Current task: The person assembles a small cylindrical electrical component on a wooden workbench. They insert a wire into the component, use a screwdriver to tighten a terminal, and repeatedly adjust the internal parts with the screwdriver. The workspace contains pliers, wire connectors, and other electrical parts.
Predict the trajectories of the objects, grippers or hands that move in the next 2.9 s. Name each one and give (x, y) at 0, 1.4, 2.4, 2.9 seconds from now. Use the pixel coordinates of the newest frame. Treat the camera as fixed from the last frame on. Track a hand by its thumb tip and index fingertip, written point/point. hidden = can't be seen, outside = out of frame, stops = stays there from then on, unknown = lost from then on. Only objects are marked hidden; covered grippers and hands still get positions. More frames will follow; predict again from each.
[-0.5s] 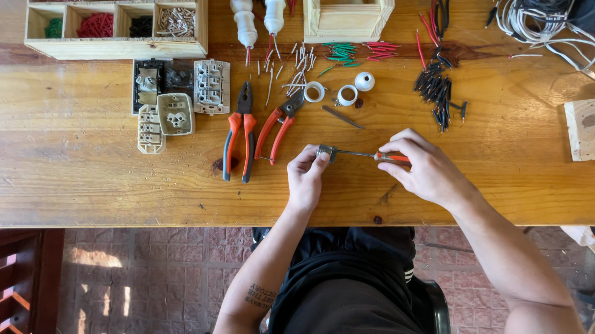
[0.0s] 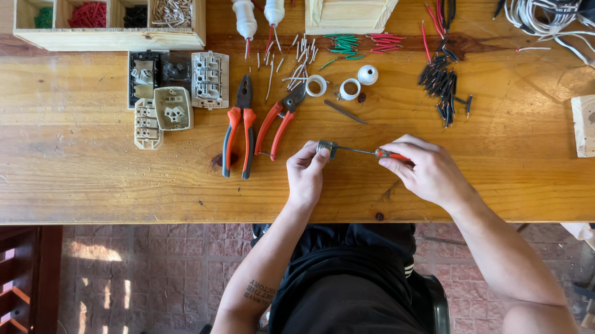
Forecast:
orange-handled screwdriver: (377, 153) (381, 161) (378, 173) (379, 170)
left hand: (328, 149)/(329, 154) (339, 159)/(339, 156) (340, 159)/(342, 156) (343, 154)/(342, 152)
right hand: (379, 161)/(379, 150) (378, 168)/(373, 155) (377, 181)/(373, 177) (375, 173)/(375, 167)

